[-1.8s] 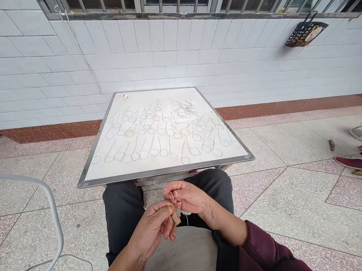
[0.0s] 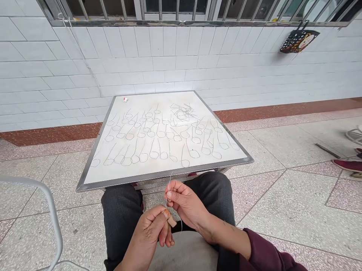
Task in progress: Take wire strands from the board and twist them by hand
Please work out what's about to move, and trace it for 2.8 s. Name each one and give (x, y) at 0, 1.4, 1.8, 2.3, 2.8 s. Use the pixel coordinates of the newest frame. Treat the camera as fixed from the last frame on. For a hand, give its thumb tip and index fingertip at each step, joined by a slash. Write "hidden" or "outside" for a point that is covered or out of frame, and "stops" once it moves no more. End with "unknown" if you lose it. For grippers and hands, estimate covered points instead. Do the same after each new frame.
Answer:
thin wire strand: (167, 205) (154, 199) (156, 199) (157, 199) (157, 193)
left hand: (168, 210)/(168, 229) (154, 199)/(159, 205) (158, 201)/(161, 213) (155, 200)/(166, 198) (155, 200)/(162, 199)

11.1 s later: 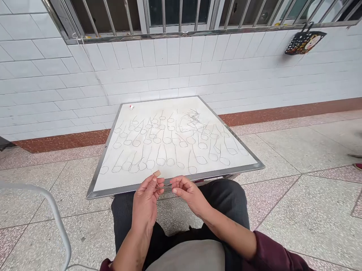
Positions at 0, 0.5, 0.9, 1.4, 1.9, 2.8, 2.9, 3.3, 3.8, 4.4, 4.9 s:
thin wire strand: (167, 186) (168, 197) (172, 192) (169, 187) (172, 191) (163, 206) (163, 207) (164, 195) (166, 204) (168, 209) (168, 210)
left hand: (157, 178)/(157, 174) (160, 187)/(161, 181) (165, 194)/(167, 189) (154, 191)/(160, 185) (161, 191)/(163, 190) (158, 193)/(157, 188) (157, 193)/(156, 188) (160, 196)/(165, 200) (165, 205)/(170, 220) (168, 209)/(174, 222) (168, 211)/(175, 225)
right hand: (172, 189)/(170, 183) (175, 192)/(172, 198) (183, 182)/(180, 189) (180, 171)/(178, 175) (178, 181)/(176, 179) (168, 205)/(166, 207) (168, 203)/(166, 206) (174, 195)/(168, 192) (175, 203)/(170, 202) (176, 209)/(167, 210) (173, 208)/(169, 211)

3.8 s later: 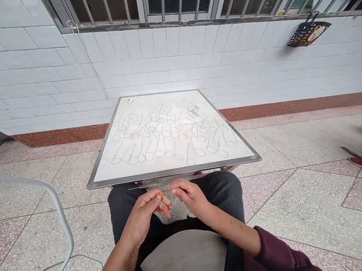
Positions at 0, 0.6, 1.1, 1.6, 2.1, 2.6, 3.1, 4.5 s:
thin wire strand: (164, 191) (166, 196) (166, 197) (165, 198) (159, 194) (165, 195) (170, 203) (171, 205)
left hand: (163, 192)/(168, 206) (166, 196)/(171, 208) (166, 199)/(173, 211) (168, 199)/(173, 209) (160, 192)/(166, 200) (164, 195)/(164, 211) (173, 204)/(170, 224) (173, 206)/(172, 226)
right hand: (173, 191)/(168, 190) (173, 196)/(165, 197) (171, 195)/(167, 199) (170, 199)/(166, 202) (169, 197)/(169, 196) (170, 196)/(171, 198) (167, 199)/(162, 201) (189, 164)/(193, 163)

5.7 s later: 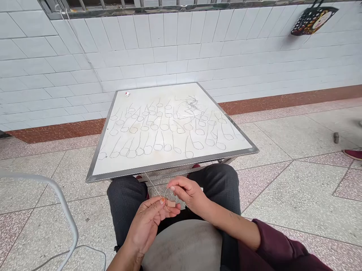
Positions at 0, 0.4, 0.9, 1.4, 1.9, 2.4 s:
thin wire strand: (163, 196) (160, 190) (160, 190) (155, 187) (159, 188) (158, 184)
left hand: (166, 199)/(173, 204) (162, 194)/(167, 195) (163, 193)/(168, 197) (154, 188)/(160, 198) (159, 191)/(162, 182) (157, 190)/(162, 188)

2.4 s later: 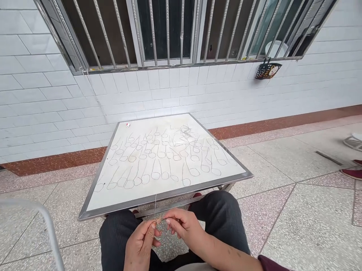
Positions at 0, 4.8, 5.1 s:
thin wire strand: hidden (174, 125) (151, 151)
right hand: (166, 221)/(162, 223) (177, 121)/(176, 123) (157, 144)/(157, 147)

